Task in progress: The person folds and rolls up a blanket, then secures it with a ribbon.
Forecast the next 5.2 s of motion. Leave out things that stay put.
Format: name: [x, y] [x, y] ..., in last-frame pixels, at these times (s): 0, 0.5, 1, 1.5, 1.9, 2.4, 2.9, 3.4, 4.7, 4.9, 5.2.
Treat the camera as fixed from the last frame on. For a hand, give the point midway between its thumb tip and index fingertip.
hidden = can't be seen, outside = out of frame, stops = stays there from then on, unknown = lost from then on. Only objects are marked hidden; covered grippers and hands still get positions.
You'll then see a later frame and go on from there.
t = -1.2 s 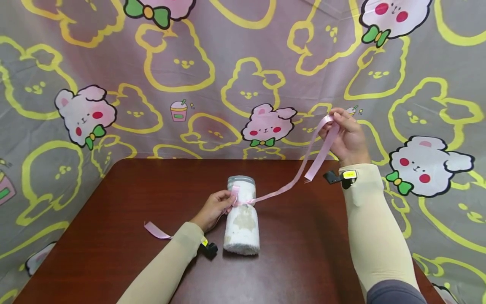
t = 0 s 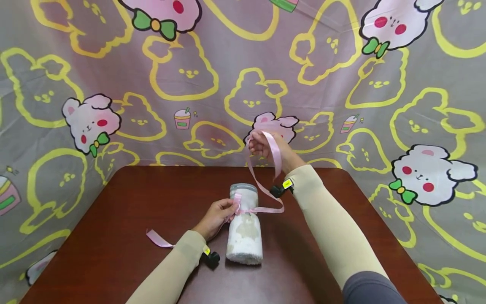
pink satin ribbon: [254, 210] [246, 210] [241, 209] stops
left hand: [238, 206] [239, 207] [238, 207] [238, 208] [238, 209] [241, 208] [242, 207] [239, 209] [235, 198] [235, 202] [228, 193]
right hand: [249, 136] [225, 150] [212, 160] [217, 160] [238, 167] [255, 181] [243, 197] [244, 197] [244, 207] stops

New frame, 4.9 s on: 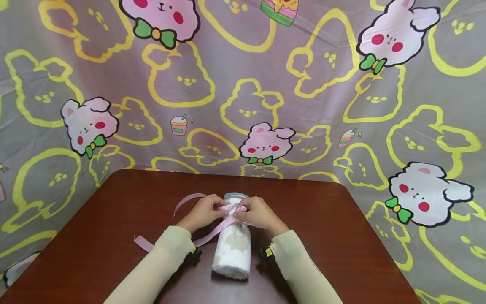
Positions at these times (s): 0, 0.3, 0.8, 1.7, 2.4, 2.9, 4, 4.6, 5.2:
left hand: [227, 210] [220, 201] [206, 189] [220, 211] [204, 210] [170, 222] [149, 205] [221, 208] [260, 251]

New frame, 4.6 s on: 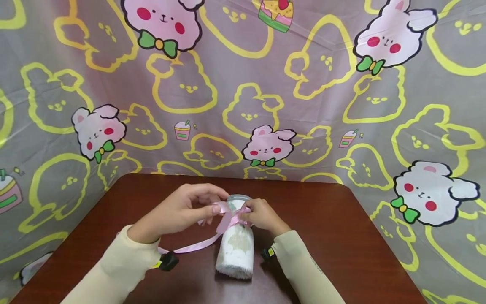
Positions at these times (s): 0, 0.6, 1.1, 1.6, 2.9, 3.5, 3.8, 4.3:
left hand: [222, 205] [262, 249] [265, 260] [235, 216] [237, 220] [235, 220] [234, 217] [236, 214]

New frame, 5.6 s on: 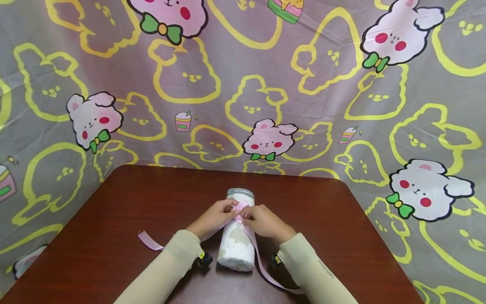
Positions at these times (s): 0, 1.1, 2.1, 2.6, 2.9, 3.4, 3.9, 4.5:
right hand: [241, 220] [246, 230] [254, 232] [253, 232] [247, 225] [245, 216] [245, 208] [246, 211]

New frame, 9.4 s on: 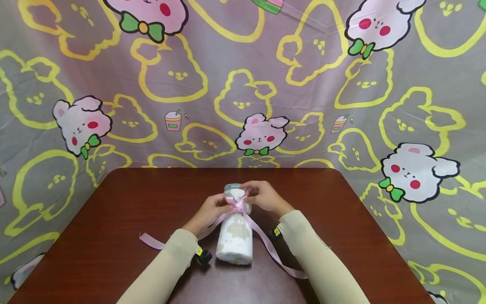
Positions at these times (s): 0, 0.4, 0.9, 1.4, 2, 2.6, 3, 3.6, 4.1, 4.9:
left hand: [235, 206] [232, 202] [230, 199] [229, 200] [227, 201] [223, 204] [221, 205] [217, 208] [214, 214] [215, 204]
right hand: [242, 195] [245, 192] [247, 193] [251, 191] [256, 195] [258, 197] [261, 200] [264, 202] [264, 208] [265, 195]

